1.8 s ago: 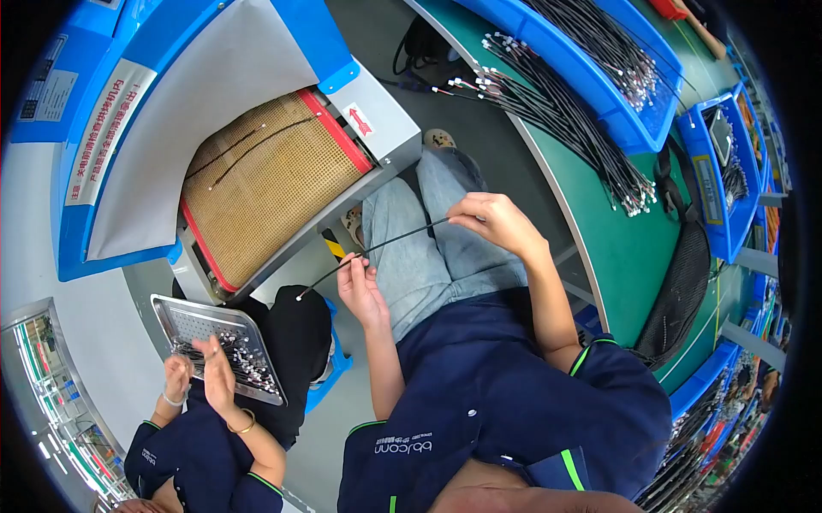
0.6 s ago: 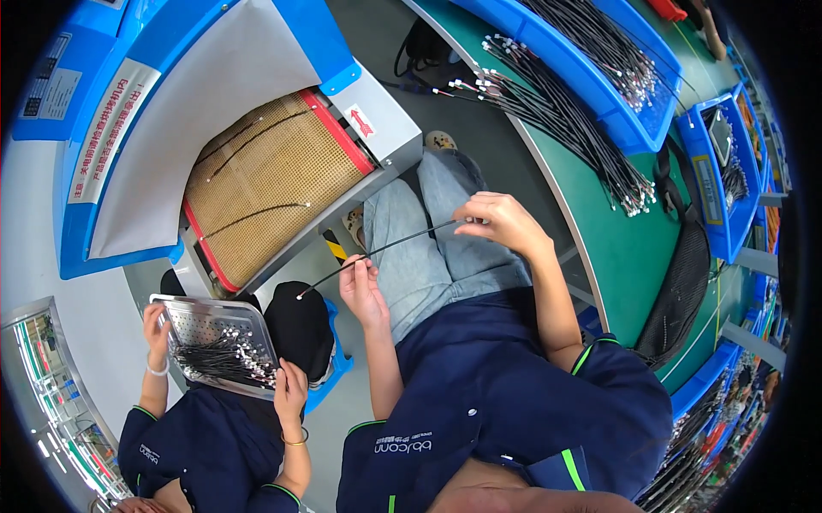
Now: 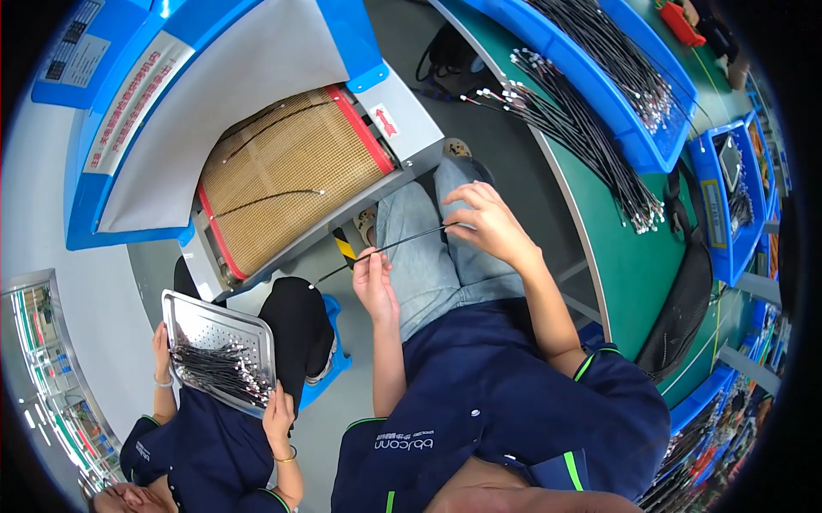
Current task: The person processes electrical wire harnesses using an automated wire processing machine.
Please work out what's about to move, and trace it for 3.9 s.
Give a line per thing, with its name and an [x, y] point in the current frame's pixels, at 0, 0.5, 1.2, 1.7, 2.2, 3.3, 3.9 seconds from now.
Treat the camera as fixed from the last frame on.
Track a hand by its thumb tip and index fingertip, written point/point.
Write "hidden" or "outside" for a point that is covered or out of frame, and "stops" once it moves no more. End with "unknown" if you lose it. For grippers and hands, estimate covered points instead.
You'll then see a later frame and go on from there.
black cable with white connectors: [396, 244] [327, 208] [267, 174] [269, 168] [289, 116] stops
black cable with white connectors: hidden hidden hidden hidden hidden [634, 102] [467, 263]
left hand: [372, 255]/[369, 246] [395, 258]/[394, 248] unknown
right hand: [452, 232]/[452, 220] [382, 205]/[382, 197] [306, 162]/[306, 158] [311, 155]/[309, 145] [569, 127]/[577, 112] [643, 138]/[647, 131] [524, 277]/[520, 269]

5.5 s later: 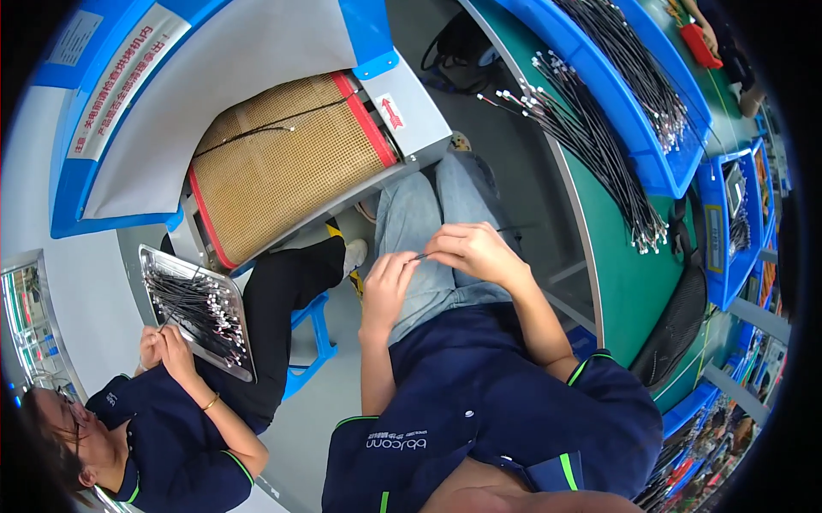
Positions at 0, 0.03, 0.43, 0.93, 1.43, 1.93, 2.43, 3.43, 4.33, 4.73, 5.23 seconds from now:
black cable with white connectors: [447, 245] [450, 247] [471, 252] [474, 258] [483, 256] [482, 246] [492, 250] [497, 249] [484, 253] [471, 242] [466, 243]
left hand: [416, 262]/[413, 249] [416, 263]/[413, 251] [426, 268]/[424, 260] [432, 272]/[430, 263] [438, 273]/[437, 267] [423, 271]/[421, 266] [430, 266]/[430, 262] [439, 268]/[441, 262] [429, 272]/[430, 269] [406, 267]/[403, 261] [432, 265]/[426, 249]
right hand: [435, 259]/[433, 250] [436, 259]/[435, 250] [441, 269]/[440, 260] [448, 275]/[447, 265] [460, 269]/[460, 261] [477, 254]/[479, 247] [488, 257]/[487, 249] [493, 257]/[491, 250] [490, 256]/[485, 249] [504, 240]/[499, 231] [481, 246]/[479, 238]

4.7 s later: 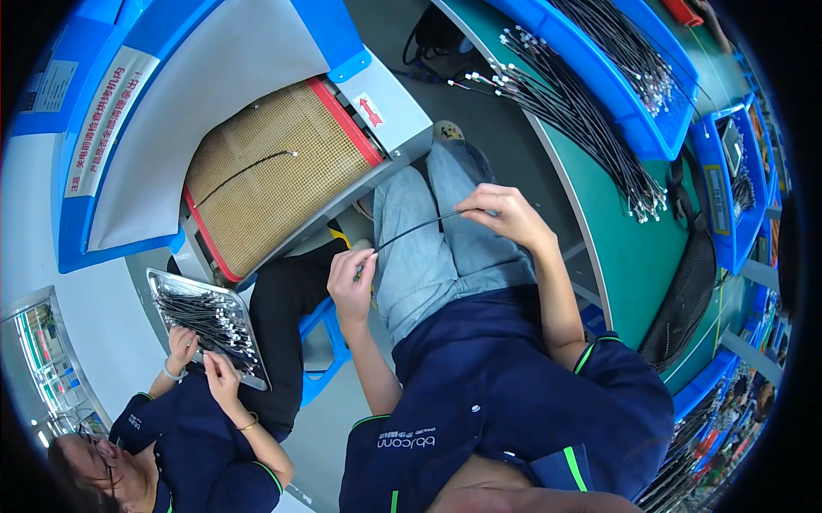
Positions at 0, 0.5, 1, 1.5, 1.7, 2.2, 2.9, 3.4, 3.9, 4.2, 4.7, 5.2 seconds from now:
black cable with white connectors: [434, 221] [426, 223] [416, 236] [417, 235] [411, 232] [408, 231] [404, 232] [404, 232] [369, 240] [334, 245] [236, 205] [229, 176]
left hand: [374, 254]/[368, 248] [401, 249]/[396, 234] [380, 250]/[381, 240] [380, 248]/[381, 240] [373, 249]/[373, 241] unknown
right hand: [468, 216]/[460, 207] [443, 224]/[441, 216] [445, 233]/[446, 226] [442, 233]/[440, 225] [458, 222]/[458, 215] [468, 215]/[468, 210] [466, 218]/[468, 213] [467, 220]/[466, 209] [433, 231]/[433, 215] [400, 225]/[403, 218] [313, 182]/[315, 176] [294, 158]/[297, 147]

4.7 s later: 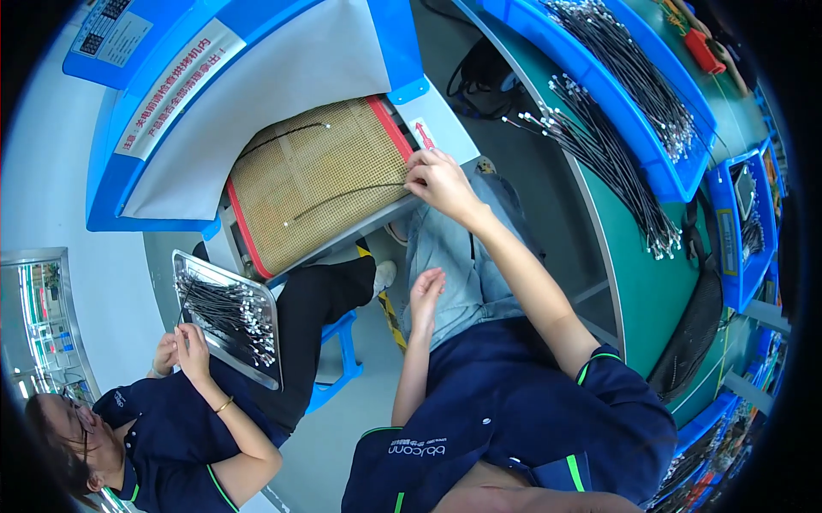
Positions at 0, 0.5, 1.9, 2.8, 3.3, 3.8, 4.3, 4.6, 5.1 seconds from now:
black cable with white connectors: [348, 192] [338, 167] [521, 136] stops
black cable with white connectors: hidden hidden [664, 181] [614, 224] [561, 254] [548, 252] [543, 251] [542, 250] [535, 245]
left hand: [440, 274]/[438, 265] [436, 275]/[436, 267] [495, 279]/[494, 273] [496, 253]/[479, 222] [476, 260]/[474, 248] [498, 265]/[496, 260] [502, 265]/[499, 258] [502, 264]/[502, 257] [492, 262]/[494, 257]
right hand: [411, 188]/[413, 183] [393, 165]/[396, 157] [684, 199]/[687, 199] [631, 234]/[626, 223] [583, 260]/[579, 249] [526, 261]/[523, 254] [520, 263]/[518, 254] stops

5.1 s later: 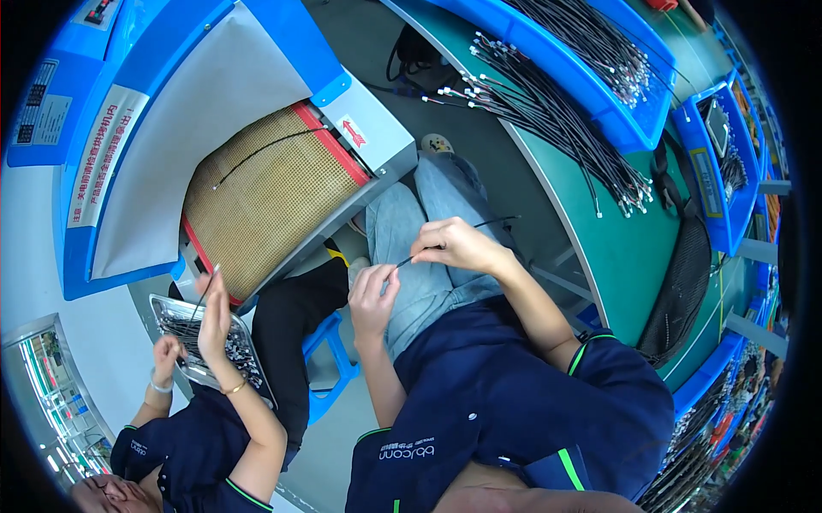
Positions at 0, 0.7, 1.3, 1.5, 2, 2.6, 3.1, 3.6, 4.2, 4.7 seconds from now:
black cable with white connectors: [439, 241] [416, 235] [393, 249] [377, 244] [376, 247] [374, 249] [374, 250] [376, 250] [352, 255] [293, 259]
left hand: [392, 270]/[390, 264] [361, 267]/[352, 257] [357, 267]/[357, 256] [337, 271]/[336, 261] [330, 274]/[332, 264] [332, 274]/[333, 265] [334, 274]/[335, 265] [334, 275]/[335, 266] [323, 275]/[323, 265] [331, 275]/[328, 260]
right hand: [415, 262]/[414, 253] [432, 235]/[429, 226] [417, 245]/[418, 238] [434, 229]/[434, 221] [436, 227]/[439, 222] [437, 232]/[441, 228] [438, 229]/[442, 225] [440, 235]/[444, 224] [410, 240]/[407, 224] [364, 233]/[364, 226]

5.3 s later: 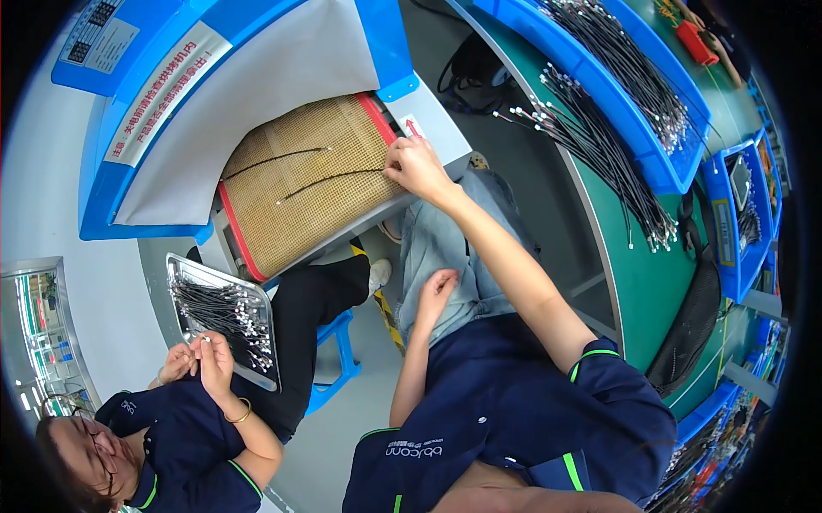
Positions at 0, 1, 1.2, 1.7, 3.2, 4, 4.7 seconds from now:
black cable with white connectors: [335, 177] [491, 149] stops
black cable with white connectors: hidden hidden [651, 171] [637, 176] [540, 245] [532, 246] [534, 243]
left hand: [453, 276]/[456, 269] [495, 279]/[497, 271] [503, 281]/[505, 273] [494, 272]/[493, 261] [495, 272]/[492, 266] [487, 268]/[487, 262] [485, 267]/[483, 261]
right hand: [387, 171]/[391, 166] [655, 192]/[662, 187] [667, 193]/[674, 191] [659, 196]/[662, 191] [512, 269]/[510, 262] [506, 271]/[503, 262] [503, 268]/[500, 259]

